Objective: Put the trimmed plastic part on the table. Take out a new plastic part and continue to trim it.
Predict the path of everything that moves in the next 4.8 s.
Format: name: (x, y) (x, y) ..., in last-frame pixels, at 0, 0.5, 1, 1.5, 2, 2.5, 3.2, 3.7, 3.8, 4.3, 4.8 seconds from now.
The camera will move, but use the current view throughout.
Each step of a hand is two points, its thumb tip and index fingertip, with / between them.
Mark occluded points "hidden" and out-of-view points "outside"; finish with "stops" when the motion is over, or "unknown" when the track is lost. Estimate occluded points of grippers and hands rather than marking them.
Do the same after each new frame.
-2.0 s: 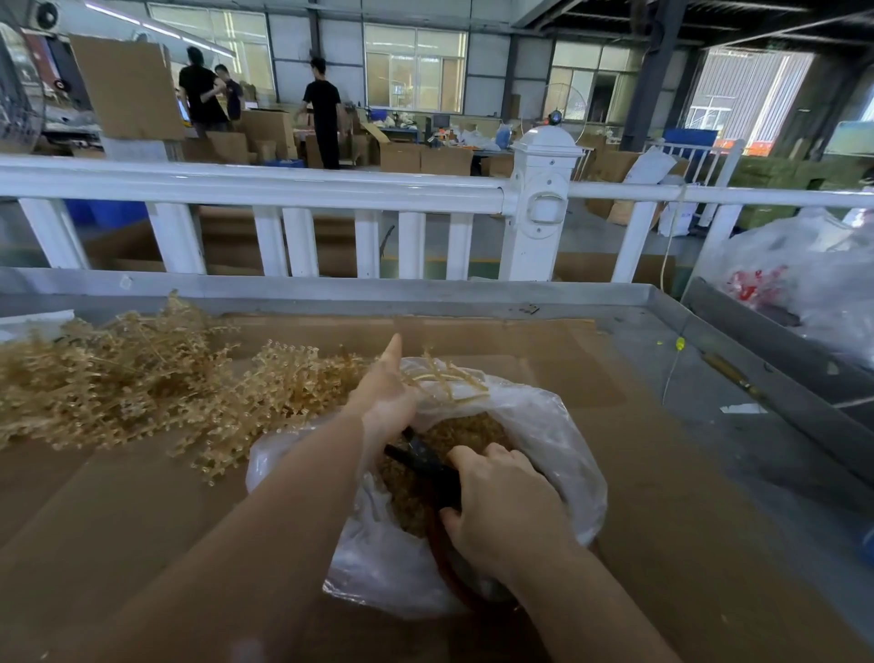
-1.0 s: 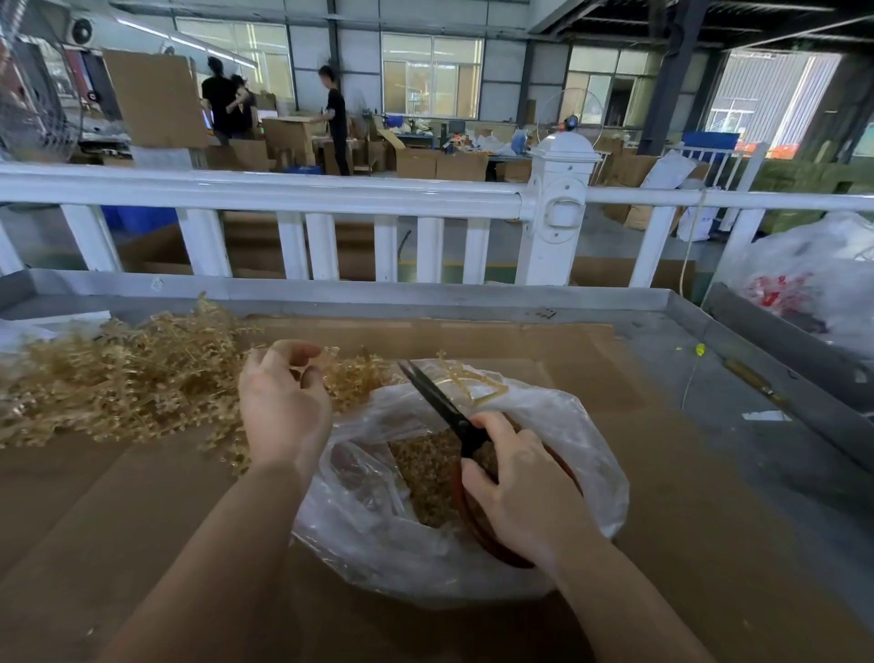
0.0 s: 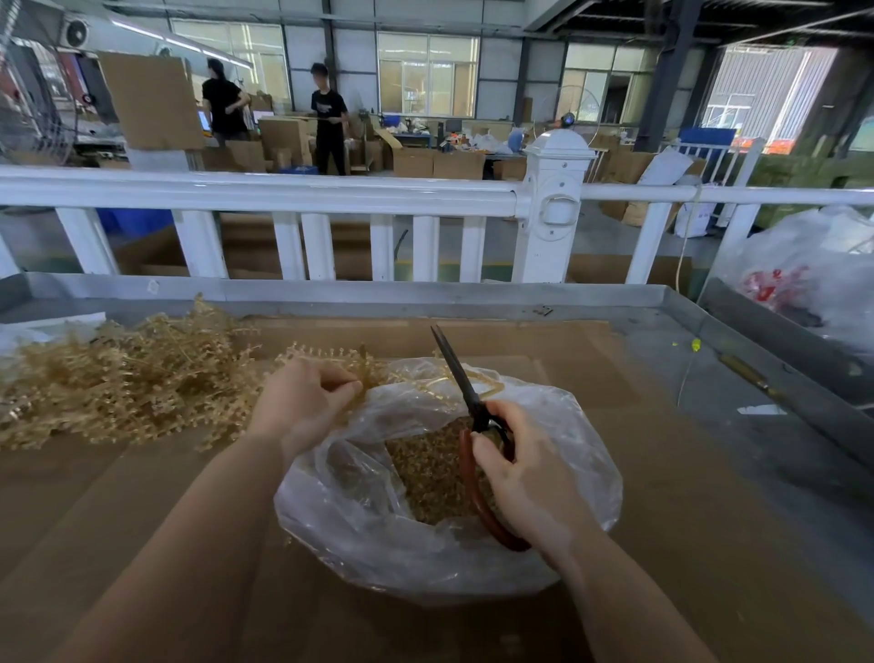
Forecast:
red-handled scissors: (481, 418) (479, 420) (482, 419) (485, 419) (479, 424) (478, 425) (489, 417) (482, 433) (481, 434) stops
golden plastic sprig: hidden hidden hidden (358, 357) (362, 362) (376, 376) (394, 360) (405, 403) (402, 401) (392, 403) (399, 394)
left hand: (358, 381)/(362, 382) (334, 388)/(343, 341) (331, 335)/(329, 335) (342, 400)/(380, 343) (347, 376)/(380, 332) (374, 386)/(374, 380) (427, 365)/(383, 358) (420, 397)/(422, 412) (409, 396)/(415, 412) (414, 419)/(410, 414) (406, 403)/(406, 406)
right hand: (471, 428)/(473, 400) (469, 431)/(468, 404) (473, 424)/(471, 397) (479, 423)/(472, 401) (469, 431)/(466, 406) (468, 432)/(468, 413) (476, 426)/(475, 398) (466, 455)/(479, 410) (463, 457)/(477, 410) (466, 461)/(480, 414) (451, 472)/(474, 423)

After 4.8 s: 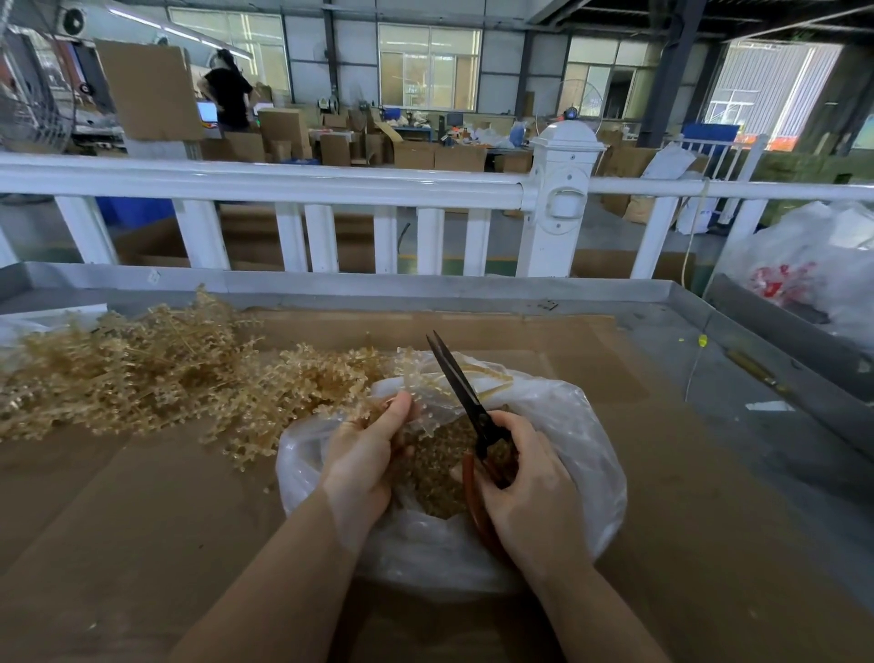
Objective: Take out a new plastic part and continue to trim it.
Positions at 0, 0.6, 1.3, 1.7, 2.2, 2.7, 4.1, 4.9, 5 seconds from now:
red-handled scissors: (488, 433) (462, 452) (457, 456) (458, 454) (459, 455) (462, 455) (470, 452) stops
golden plastic sprig: (407, 387) (377, 391) (368, 394) (373, 393) (381, 392) (388, 390) (387, 404) (412, 414) (414, 413)
left hand: (414, 395)/(414, 399) (397, 405)/(395, 392) (390, 404)/(392, 391) (400, 409)/(402, 395) (399, 406)/(399, 394) (410, 409)/(414, 396) (388, 375)/(404, 390) (414, 412)/(424, 413) (418, 413)/(430, 415)
right hand: (460, 466)/(483, 417) (423, 488)/(460, 432) (420, 491)/(452, 437) (419, 490)/(449, 434) (424, 480)/(450, 439) (426, 476)/(453, 436) (437, 475)/(461, 434) (432, 473)/(461, 436) (434, 469)/(460, 433)

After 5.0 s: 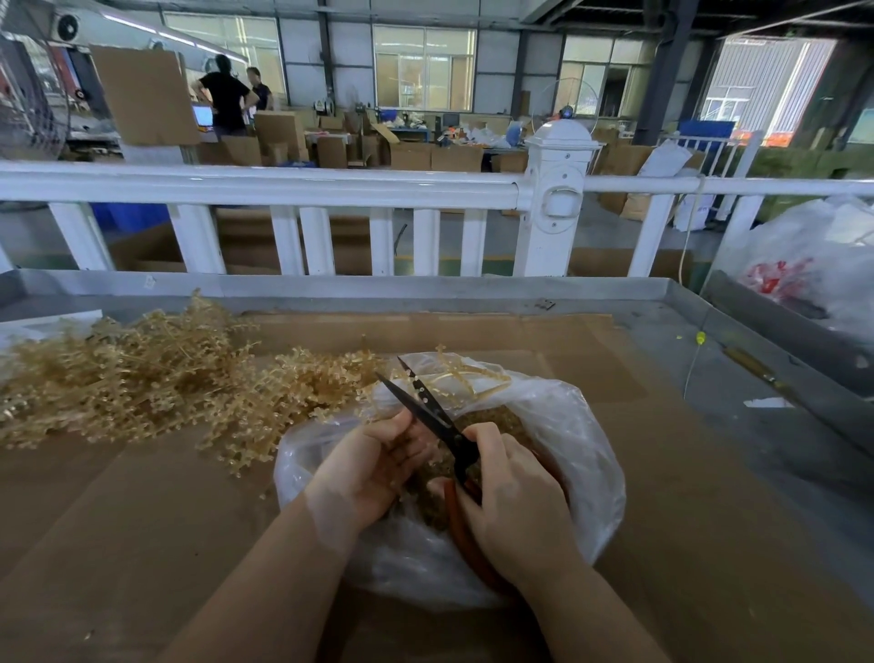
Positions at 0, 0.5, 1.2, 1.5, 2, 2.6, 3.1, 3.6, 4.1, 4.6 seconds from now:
red-handled scissors: (464, 452) (466, 449) (464, 451) (464, 453) (466, 454) (476, 447) (481, 443) (484, 442) (472, 456) (468, 459)
golden plastic sprig: (411, 416) (417, 420) (415, 434) (415, 437) (413, 436) (411, 408) (413, 380) (407, 380) (402, 382) (401, 388)
left hand: (414, 416)/(427, 418) (426, 418)/(437, 412) (422, 424)/(427, 428) (420, 420)/(435, 418) (417, 423)/(437, 421) (420, 415)/(425, 417) (401, 401)/(419, 399) (415, 406)/(409, 405) (405, 406)/(404, 396) (408, 415)/(414, 407)
right hand: (430, 472)/(457, 436) (436, 464)/(460, 436) (431, 469)/(456, 431) (428, 468)/(455, 433) (428, 471)/(459, 442) (447, 461)/(472, 437) (446, 463)/(474, 434) (444, 465)/(476, 430) (434, 485)/(465, 446) (434, 489)/(461, 446)

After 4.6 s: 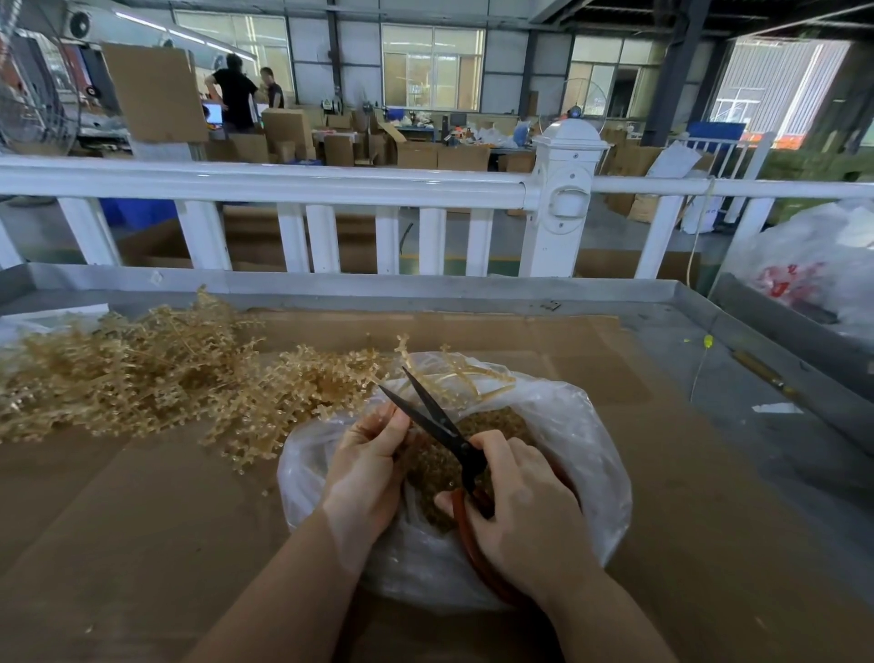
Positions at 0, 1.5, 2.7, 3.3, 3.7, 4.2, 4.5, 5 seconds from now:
golden plastic sprig: (404, 387) (414, 398) (409, 402) (406, 407) (411, 408) (407, 412) (416, 406) (414, 408)
left hand: (411, 415)/(418, 407) (426, 430)/(424, 419) (421, 432)/(423, 419) (415, 430)/(431, 418) (423, 430)/(438, 421) (409, 409)/(421, 404) (421, 419)/(425, 407) (411, 407)/(417, 405)
right hand: (437, 489)/(464, 446) (436, 486)/(468, 446) (434, 493)/(462, 453) (433, 495)/(461, 449) (430, 488)/(462, 449) (441, 480)/(470, 446) (443, 471)/(473, 432) (443, 466)/(473, 433)

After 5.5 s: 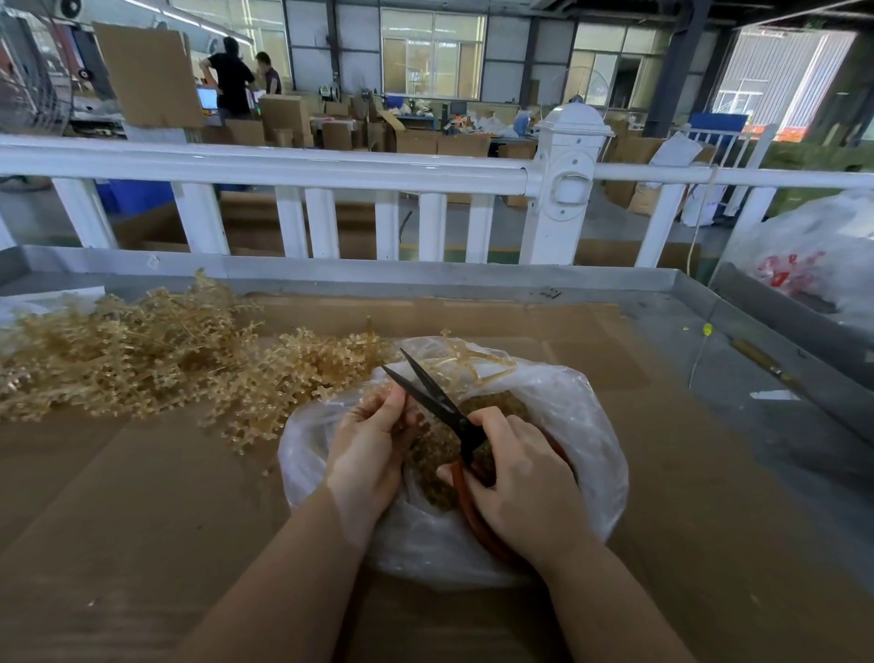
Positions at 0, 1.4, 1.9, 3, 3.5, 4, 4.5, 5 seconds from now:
golden plastic sprig: (411, 398) (412, 406) (409, 407) (414, 384) (415, 381) (421, 378) (411, 371) (408, 371)
left hand: (403, 389)/(409, 393) (415, 398)/(427, 398) (408, 390)/(414, 396) (408, 405)/(418, 385) (407, 393)/(398, 390) (418, 408)/(410, 377) (398, 399)/(388, 368) (392, 401)/(380, 366)

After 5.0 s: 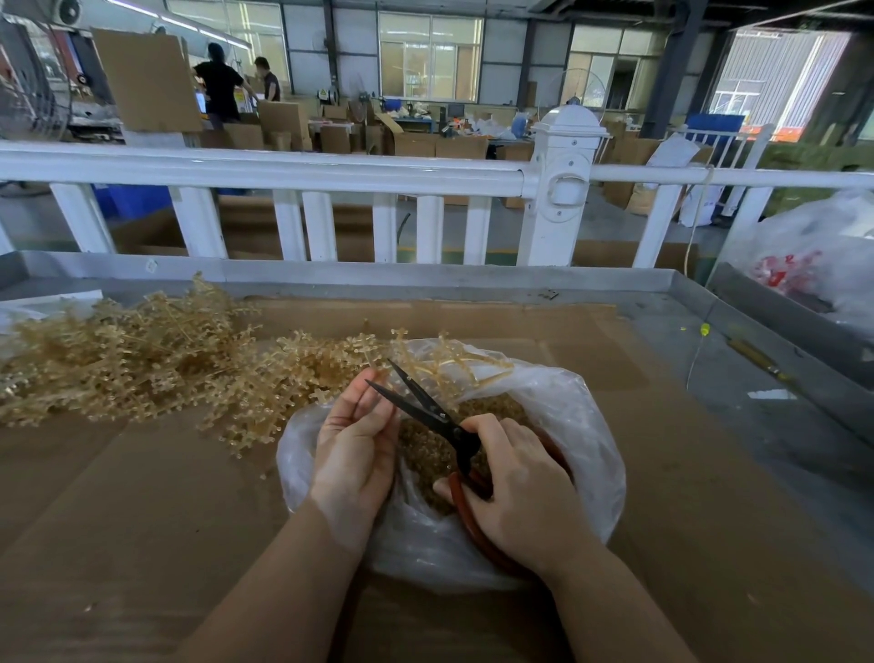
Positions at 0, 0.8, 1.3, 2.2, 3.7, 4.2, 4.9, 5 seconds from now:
golden plastic sprig: (406, 373) (409, 375) (406, 372) (409, 377) (416, 388) stops
left hand: (389, 403)/(377, 369) (398, 408)/(392, 374) (392, 405)/(384, 374) (398, 403)/(385, 376) (412, 410)/(399, 391) (411, 412)/(398, 390) (403, 404)/(396, 388) (400, 405)/(395, 390)

